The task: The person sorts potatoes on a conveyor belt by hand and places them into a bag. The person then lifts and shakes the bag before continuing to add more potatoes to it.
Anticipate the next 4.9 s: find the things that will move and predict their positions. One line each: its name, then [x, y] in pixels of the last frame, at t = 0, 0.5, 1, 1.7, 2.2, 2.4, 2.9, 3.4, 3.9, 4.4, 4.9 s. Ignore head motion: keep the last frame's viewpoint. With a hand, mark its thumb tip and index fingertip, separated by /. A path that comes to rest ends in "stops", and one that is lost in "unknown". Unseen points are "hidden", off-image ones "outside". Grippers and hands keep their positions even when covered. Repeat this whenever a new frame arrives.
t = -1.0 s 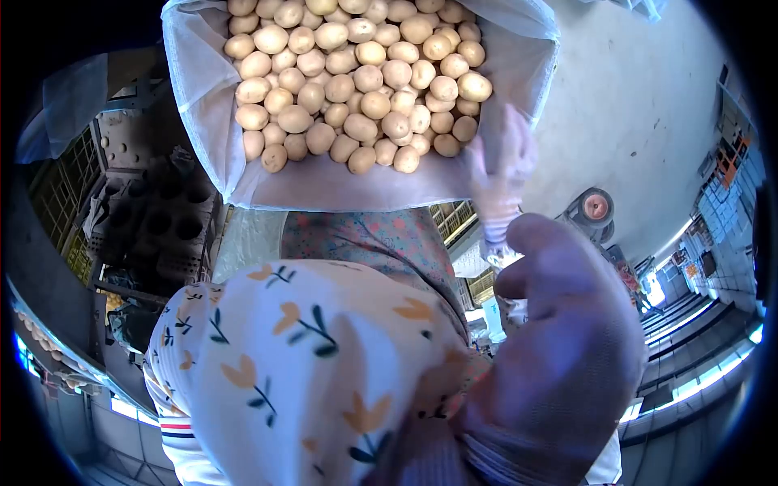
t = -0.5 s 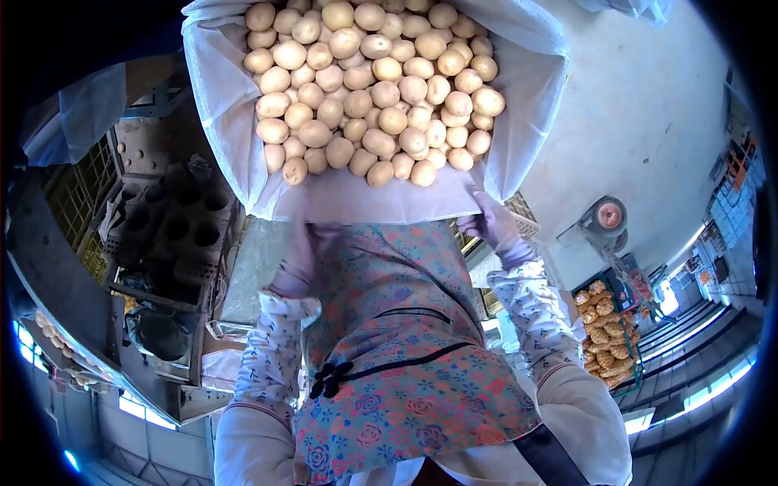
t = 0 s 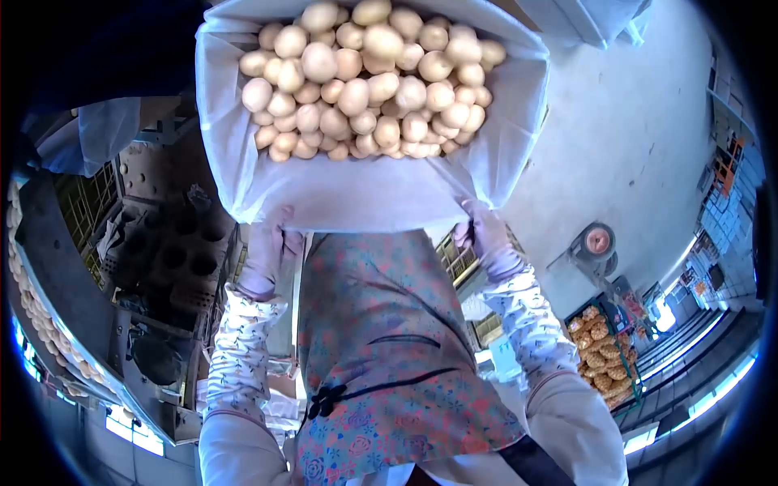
white bag-lined box of potatoes: [368, 107] [374, 106] [373, 110] [373, 110] [381, 114] [379, 111] [133, 339] [92, 418] [92, 418] [271, 134] [244, 119]
large oval potato: hidden hidden hidden [417, 163] [460, 188] [449, 204] [225, 319] outside hidden hidden hidden
left hand: [284, 202]/[297, 220] [270, 213]/[273, 211] [232, 128]/[219, 130] [232, 128]/[218, 131] [230, 128]/[215, 129] [233, 129]/[217, 130] [241, 157]/[226, 141] [177, 259]/[179, 241] [212, 265]/[213, 250] [248, 133]/[237, 133] [229, 136]/[221, 132]
right hand: [468, 201]/[456, 211] [467, 201]/[455, 218] [417, 129]/[427, 110] [395, 190]/[409, 137] [442, 214]/[448, 162] [450, 216]/[438, 184] [211, 323]/[206, 297] outside unknown

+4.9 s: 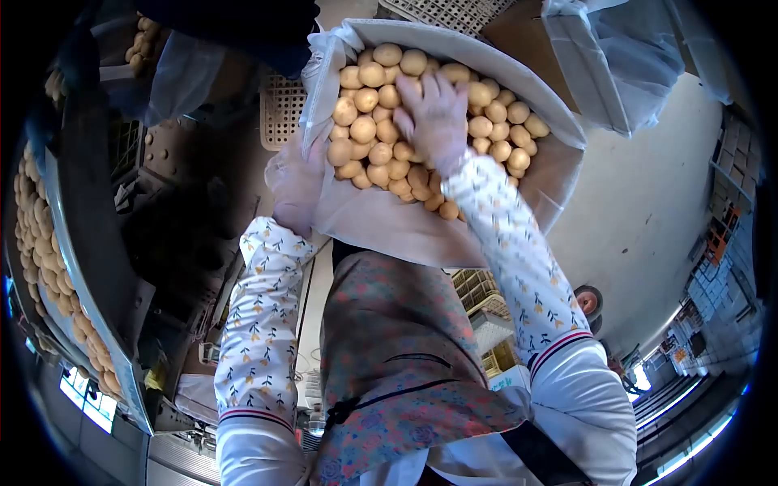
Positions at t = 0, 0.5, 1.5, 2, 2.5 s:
white bag-lined box of potatoes: [438, 140] [389, 129] [386, 140] [405, 142] [387, 136]
right hand: [402, 111]/[404, 80] [332, 98]/[350, 71] [337, 105]/[346, 75] [338, 122]/[349, 97] [429, 211]/[434, 203]

